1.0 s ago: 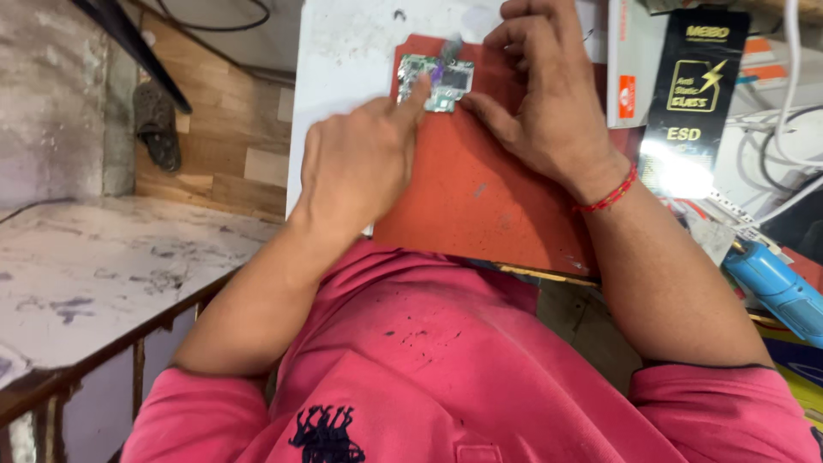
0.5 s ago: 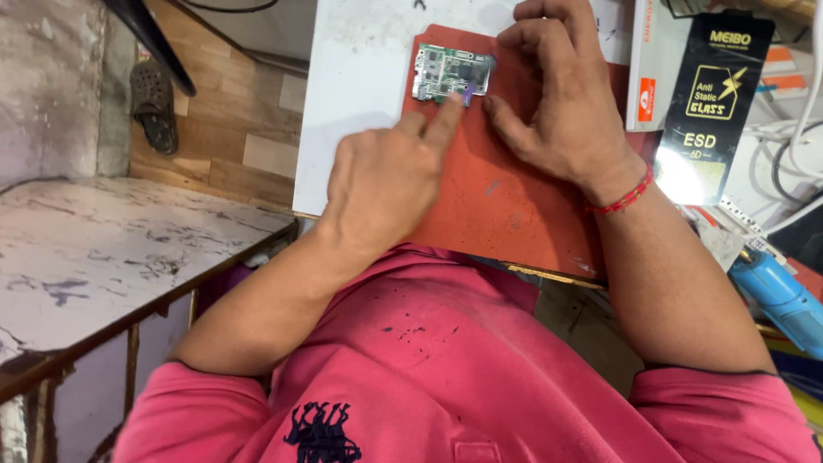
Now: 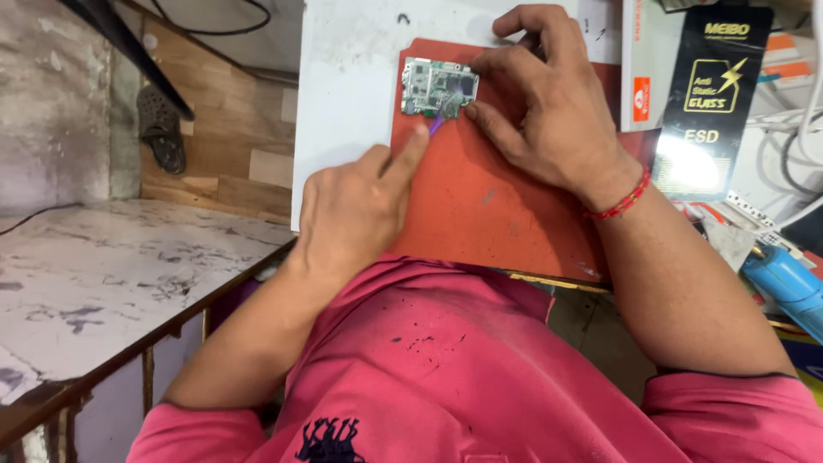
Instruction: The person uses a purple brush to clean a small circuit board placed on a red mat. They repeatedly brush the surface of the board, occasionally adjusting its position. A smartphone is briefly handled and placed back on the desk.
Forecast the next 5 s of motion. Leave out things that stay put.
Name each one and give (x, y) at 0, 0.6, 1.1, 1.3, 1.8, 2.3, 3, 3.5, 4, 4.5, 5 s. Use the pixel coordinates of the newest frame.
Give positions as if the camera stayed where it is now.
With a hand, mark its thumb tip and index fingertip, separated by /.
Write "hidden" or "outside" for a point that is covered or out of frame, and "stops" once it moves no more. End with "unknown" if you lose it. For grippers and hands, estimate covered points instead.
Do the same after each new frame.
purple toothbrush: (435, 125) (400, 81) (390, 95) (390, 91) (390, 78) (386, 85) (402, 88) (409, 92) (412, 94) (442, 139) (423, 91)
left hand: (401, 160)/(426, 113) (378, 132)/(393, 88) (367, 153)/(387, 104) (363, 148)/(382, 101) (367, 133)/(383, 89) (366, 144)/(385, 95) (385, 142)/(401, 97) (399, 148)/(416, 104) (396, 145)/(406, 109) (410, 188)/(428, 136) (408, 142)/(420, 98)

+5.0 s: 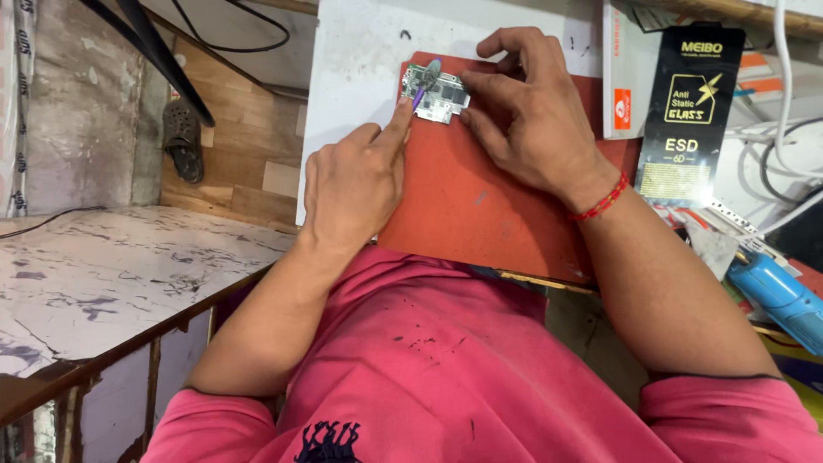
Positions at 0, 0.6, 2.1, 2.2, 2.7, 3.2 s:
purple toothbrush: (418, 98) (438, 125) (414, 119) (414, 130) (366, 126) (426, 82)
left hand: (404, 146)/(415, 104) (402, 166)/(424, 124) (386, 164)/(408, 98) (392, 171)/(406, 112) (368, 128)/(387, 114) (422, 113)/(454, 87)
right hand: (469, 113)/(468, 82) (474, 113)/(480, 81) (471, 100)/(470, 64) (472, 106)/(469, 70) (406, 180)/(418, 154) (432, 138)/(430, 131)

